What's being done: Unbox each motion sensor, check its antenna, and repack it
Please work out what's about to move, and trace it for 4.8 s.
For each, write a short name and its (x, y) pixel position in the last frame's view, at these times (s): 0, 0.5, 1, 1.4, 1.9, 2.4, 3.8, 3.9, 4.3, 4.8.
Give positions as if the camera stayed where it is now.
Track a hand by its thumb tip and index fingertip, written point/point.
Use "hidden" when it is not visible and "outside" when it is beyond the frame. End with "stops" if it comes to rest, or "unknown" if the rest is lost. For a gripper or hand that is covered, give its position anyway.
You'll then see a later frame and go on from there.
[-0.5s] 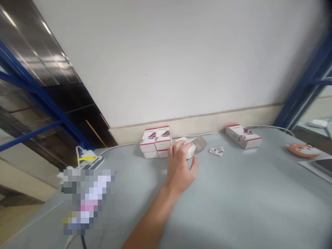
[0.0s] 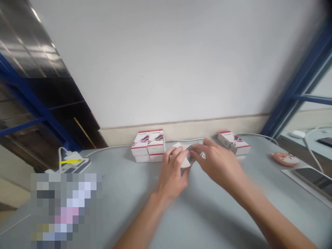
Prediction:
white and red cardboard sensor box: (182, 157) (187, 157) (186, 157) (185, 156) (180, 159) (178, 161) (171, 154) (168, 151) (172, 148) (178, 151)
white motion sensor with antenna: hidden hidden (186, 159) (189, 157) (189, 155) (188, 154) (212, 146) (208, 146) (195, 180) (195, 189)
clear plastic bag: hidden hidden (188, 158) (191, 156) (191, 154) (190, 153) (213, 144) (210, 144) (195, 178) (195, 187)
left hand: (185, 164)/(189, 151) (186, 167)/(191, 154) (187, 164)/(181, 148) (186, 164)/(179, 150) (186, 165)/(178, 149) (189, 168)/(178, 150) (180, 161)/(167, 146) (177, 158)/(162, 145) (179, 157)/(163, 143) (185, 162)/(171, 147)
right hand: (195, 151)/(193, 156) (192, 152)/(191, 156) (193, 149)/(193, 152) (198, 146)/(198, 150) (201, 145)/(200, 148) (196, 147)/(193, 144) (234, 131)/(226, 138) (223, 133)/(218, 141) (194, 153)/(197, 165) (193, 157)/(195, 167)

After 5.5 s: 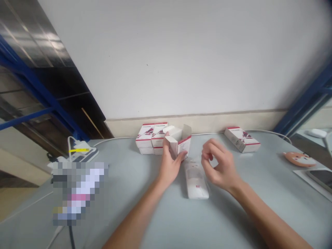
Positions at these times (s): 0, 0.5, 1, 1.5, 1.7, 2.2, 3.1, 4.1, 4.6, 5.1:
white and red cardboard sensor box: (179, 143) (182, 143) (186, 138) stops
white motion sensor with antenna: (196, 181) (197, 182) (197, 175) (201, 168) (195, 159) (191, 157) (191, 157) (201, 178) (202, 182) (202, 181)
clear plastic bag: (196, 178) (198, 179) (199, 172) (224, 144) (232, 154) (230, 157) (237, 157) stops
left hand: (185, 150)/(168, 133) (185, 154)/(173, 139) (193, 162)/(192, 154) (201, 178)/(200, 151) (200, 170)/(194, 146) (199, 166)/(188, 143) (200, 163)/(190, 146) (195, 158)/(212, 181) (197, 162)/(213, 178) (196, 170)/(213, 178)
right hand: (203, 157)/(206, 161) (193, 161)/(196, 164) (202, 153)/(206, 157) (232, 132)/(235, 135) (236, 140)/(238, 140) (234, 141)/(237, 137) (199, 144)/(193, 149) (248, 117)/(254, 124) (260, 114)/(258, 119) (250, 119)/(253, 123)

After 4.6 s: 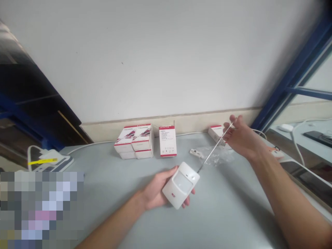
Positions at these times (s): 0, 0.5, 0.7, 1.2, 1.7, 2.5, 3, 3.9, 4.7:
white motion sensor with antenna: (181, 185) (182, 185) (182, 184) (182, 182) (183, 182) (184, 183) (182, 185) (177, 181) (172, 171)
left hand: (178, 165)/(193, 180) (176, 173)/(193, 179) (176, 174)/(191, 177) (175, 171)/(193, 179) (174, 173)/(193, 178) (173, 175)/(192, 179) (174, 176)/(191, 179) (171, 172)/(184, 174) (166, 165)/(180, 160)
right hand: (236, 113)/(234, 118) (227, 118)/(230, 122) (229, 120)/(234, 122) (229, 123)/(235, 122) (224, 122)/(227, 123) (229, 123)/(230, 120) (230, 117)/(232, 124) (218, 124)/(219, 128) (201, 141)/(195, 134)

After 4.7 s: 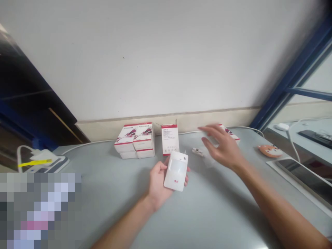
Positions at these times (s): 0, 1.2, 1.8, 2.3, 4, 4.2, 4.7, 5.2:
white motion sensor with antenna: (176, 171) (183, 172) (182, 169) (179, 162) (186, 161) (184, 162) (169, 153) (170, 155)
clear plastic bag: (212, 157) (201, 154) (195, 150) (187, 142) (187, 159) (185, 161) (173, 154) (174, 156)
left hand: (170, 166)/(183, 160) (178, 163)/(189, 161) (175, 162)/(181, 154) (172, 158)/(175, 151) (189, 175)/(183, 158) (189, 170)/(182, 157) (163, 146)/(168, 142) (168, 150)/(169, 142)
right hand: (205, 141)/(199, 133) (213, 159)/(197, 141) (202, 153)/(199, 130) (188, 156)/(185, 159) unknown

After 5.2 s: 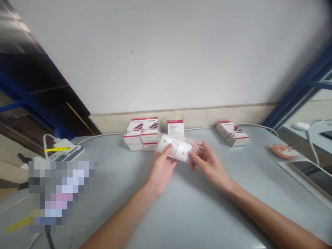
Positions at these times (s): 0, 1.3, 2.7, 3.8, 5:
white motion sensor with antenna: (175, 149) (180, 163) (187, 148) (185, 154) (217, 126)
clear plastic bag: (178, 149) (182, 161) (188, 148) (187, 154) (218, 123)
left hand: (172, 143)/(174, 136) (185, 161)/(186, 154) (185, 151)/(182, 143) (169, 142)/(187, 163) (184, 131)/(171, 120)
right hand: (190, 151)/(191, 149) (199, 153)/(199, 158) (202, 140)/(202, 147) (205, 151)/(205, 157) (207, 145)/(215, 126)

